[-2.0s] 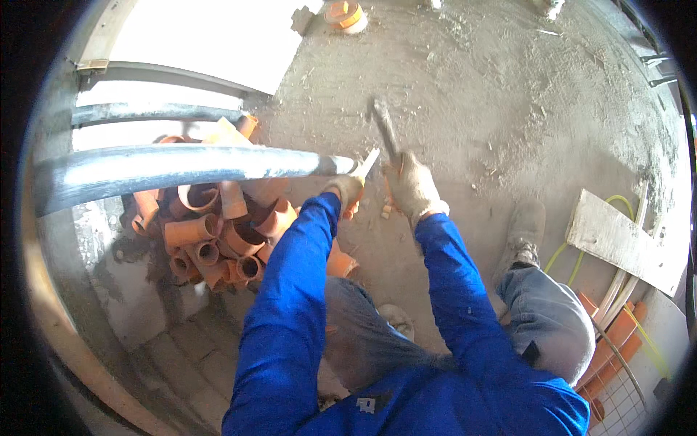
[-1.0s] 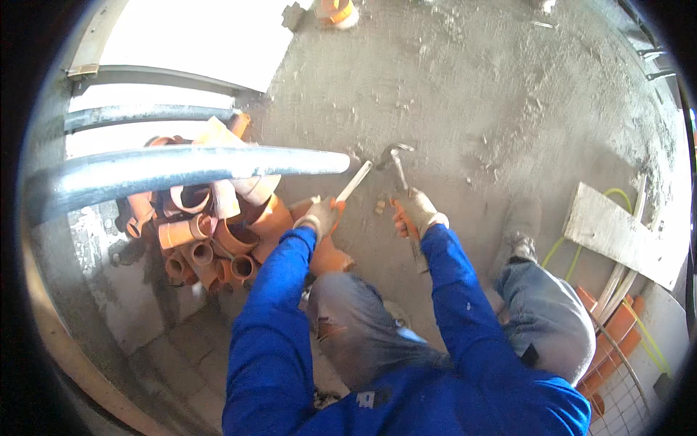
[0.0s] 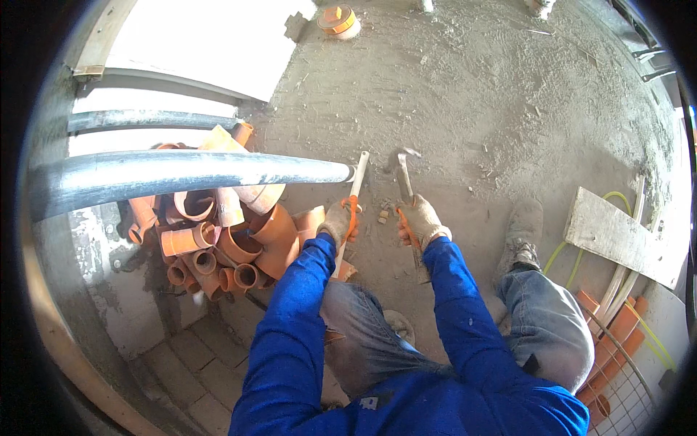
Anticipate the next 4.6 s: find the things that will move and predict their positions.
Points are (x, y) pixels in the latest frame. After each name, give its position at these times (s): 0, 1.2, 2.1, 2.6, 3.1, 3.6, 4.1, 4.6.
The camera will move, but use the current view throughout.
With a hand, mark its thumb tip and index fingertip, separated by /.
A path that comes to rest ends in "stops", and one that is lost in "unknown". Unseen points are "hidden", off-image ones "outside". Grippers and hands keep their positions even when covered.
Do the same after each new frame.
claw hammer: (407, 193) (389, 161) (395, 171) (400, 180) (391, 163) (393, 161) (396, 161) (400, 173)
pale wooden stick: (354, 194) (354, 186) (357, 176) (357, 175) (359, 173) (359, 173) (361, 174) (357, 179)
left hand: (353, 198)/(359, 210) (351, 195)/(354, 203) (358, 183)/(356, 197) stops
right hand: (398, 203)/(400, 207) (382, 183)/(394, 174) (385, 183)/(394, 184) (391, 187)/(395, 187) (384, 170)/(391, 163) (387, 177)/(389, 163) (389, 174)/(393, 161) (392, 184)/(391, 187)

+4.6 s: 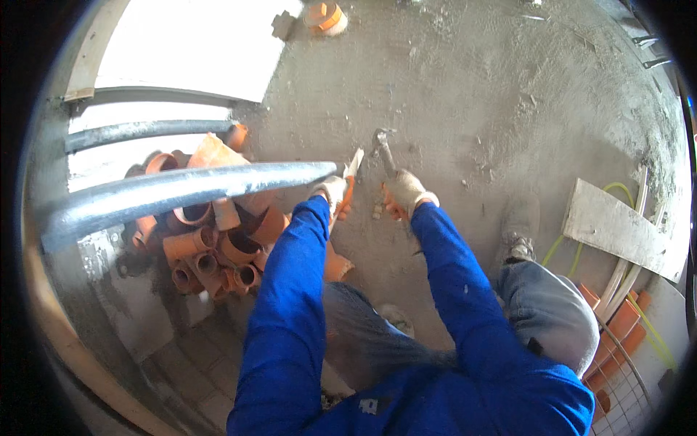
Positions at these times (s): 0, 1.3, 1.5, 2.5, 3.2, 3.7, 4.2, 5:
claw hammer: (391, 169) (406, 176) (401, 178) (398, 152) (401, 151) (399, 162) (407, 179) (418, 183)
pale wooden stick: (350, 175) (342, 201) (345, 193) (347, 177) (348, 177) (349, 176) (337, 193) (328, 212)
left hand: (350, 178)/(350, 194) (342, 204)/(345, 216) (348, 194)/(347, 208) (349, 184)/(343, 196) (347, 190)/(343, 198) (350, 181)/(344, 194) (337, 200)/(331, 210) (325, 215)/(328, 230)
right hand: (383, 180)/(383, 183) (394, 186)/(398, 189) (390, 189)/(395, 190) (390, 166)/(394, 167) (392, 169)/(394, 173) (390, 174)/(390, 179) (396, 188)/(397, 191) (407, 189)/(410, 192)

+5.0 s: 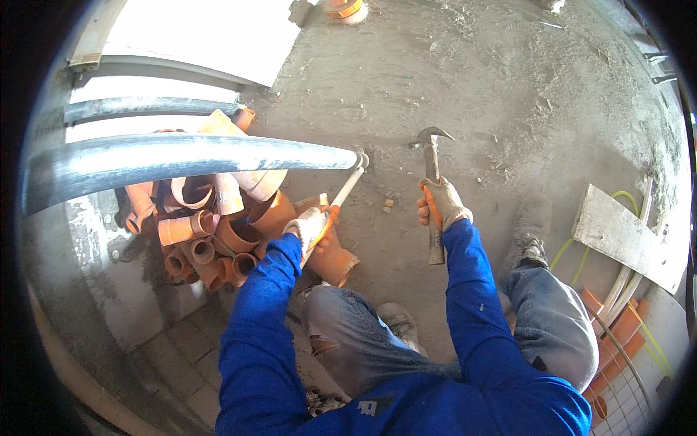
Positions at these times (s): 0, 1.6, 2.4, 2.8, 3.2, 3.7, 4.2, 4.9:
claw hammer: (433, 178) (398, 179) (401, 174) (425, 141) (434, 188) (401, 164) (410, 157) (424, 157)
pale wooden stick: (337, 203) (357, 189) (360, 183) (365, 194) (353, 186) (352, 189) (354, 187) (356, 174)
left hand: (334, 206)/(335, 222) (358, 193)/(353, 201) (363, 192)/(354, 199) (363, 193)/(363, 207) (354, 188)/(358, 201) (351, 190)/(357, 201) (348, 186)/(356, 201) (356, 173)/(361, 192)
right hand: (423, 183)/(424, 187) (395, 198)/(404, 181) (394, 182)/(403, 179) (409, 156)/(416, 161) (423, 196)/(427, 199) (388, 185)/(398, 173) (393, 175)/(404, 171) (412, 172)/(415, 174)

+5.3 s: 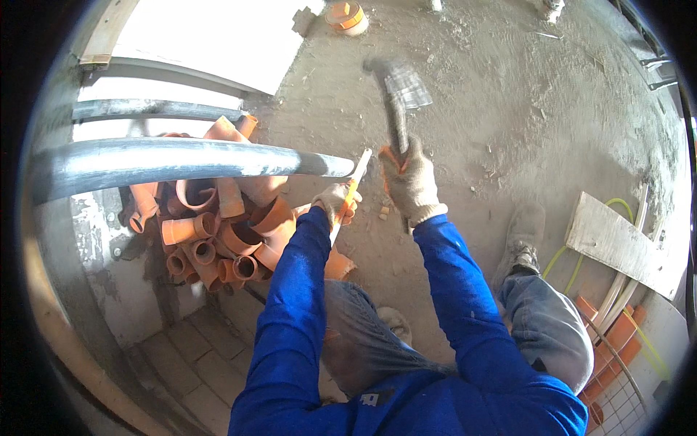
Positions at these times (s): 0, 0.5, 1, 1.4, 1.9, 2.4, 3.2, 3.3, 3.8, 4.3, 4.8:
claw hammer: (401, 141) (407, 115) (396, 132) (421, 185) (419, 188) (408, 161) (390, 153) (389, 138) (404, 141) (397, 145) (398, 146)
pale wooden stick: (354, 182) (356, 180) (357, 177) (344, 224) (358, 199) (356, 186) (360, 174) stops
left hand: (357, 179)/(360, 198) (359, 175)/(361, 196) (361, 178)/(359, 194) (344, 231)/(336, 230) (360, 206)/(357, 213) (359, 185)/(361, 199) (362, 180)/(366, 193) (362, 182)/(367, 194) stops
right hand: (383, 161)/(395, 150) (389, 136)/(396, 133) (388, 154)/(392, 158) (411, 193)/(410, 195) (410, 195)/(411, 197) (399, 178)/(405, 172) (389, 160)/(396, 149) (389, 154)/(397, 149) (400, 145)/(407, 142) (397, 151)/(403, 144) (393, 149)/(402, 148)

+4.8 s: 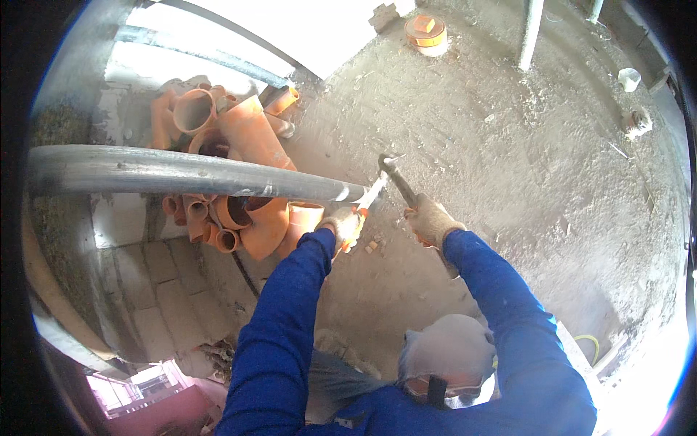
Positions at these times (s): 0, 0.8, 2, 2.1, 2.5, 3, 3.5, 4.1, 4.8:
claw hammer: (411, 198) (422, 203) (409, 193) (423, 169) (410, 192) (436, 232) (432, 230) (392, 188) (401, 201)
pale wooden stick: (364, 204) (363, 211) (360, 219) (360, 218) (361, 219) (359, 234) (367, 225) (367, 224) (369, 220)
left hand: (361, 211)/(364, 218) (362, 223)/(361, 232) (357, 220)/(360, 236) (357, 220)/(359, 235) (358, 224)/(359, 238) (364, 237)/(355, 246) (359, 225)/(371, 240) (365, 227)/(372, 236) (363, 229)/(374, 237)
right hand: (404, 200)/(414, 201) (418, 221)/(421, 218) (401, 211)/(411, 206) (406, 202)/(415, 189) (402, 218)/(410, 207) (432, 248)/(433, 249) (424, 245)/(429, 245) (390, 211)/(398, 195) (402, 222)/(411, 208)

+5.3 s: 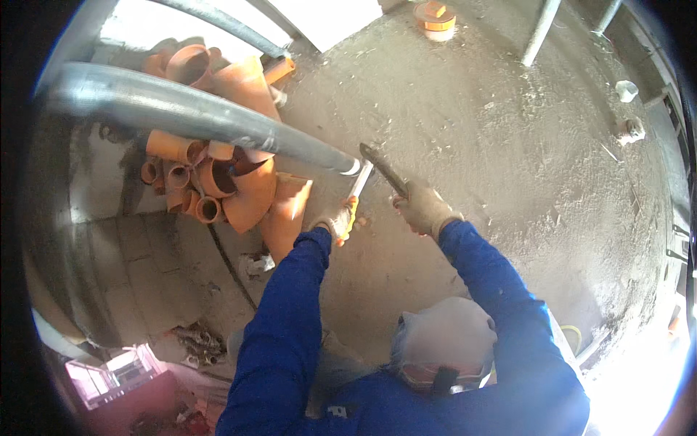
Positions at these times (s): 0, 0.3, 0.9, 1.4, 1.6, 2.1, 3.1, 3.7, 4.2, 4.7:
claw hammer: (400, 186) (430, 193) (412, 147) (404, 155) (408, 154) (403, 155) (403, 167) (399, 155) (402, 156) (402, 161)
pale wooden stick: (354, 195) (355, 168) (363, 192) (361, 187) (360, 181) stops
left hand: (356, 198)/(356, 214) (360, 174)/(352, 192) (365, 193)/(370, 210) (365, 185)/(365, 205) (364, 182)/(363, 202) (365, 177)/(361, 198) (361, 181)/(363, 199) (361, 184)/(361, 199) (362, 181)/(362, 200) (363, 176)/(360, 199)
right hand: (400, 204)/(407, 201) (425, 209)/(431, 208) (402, 171)/(408, 160) (396, 178)/(405, 158) (402, 171)/(412, 165) (399, 168)/(407, 169) (400, 180)/(411, 176) (391, 171)/(404, 171) (398, 173)/(406, 171) (396, 165)/(403, 162)

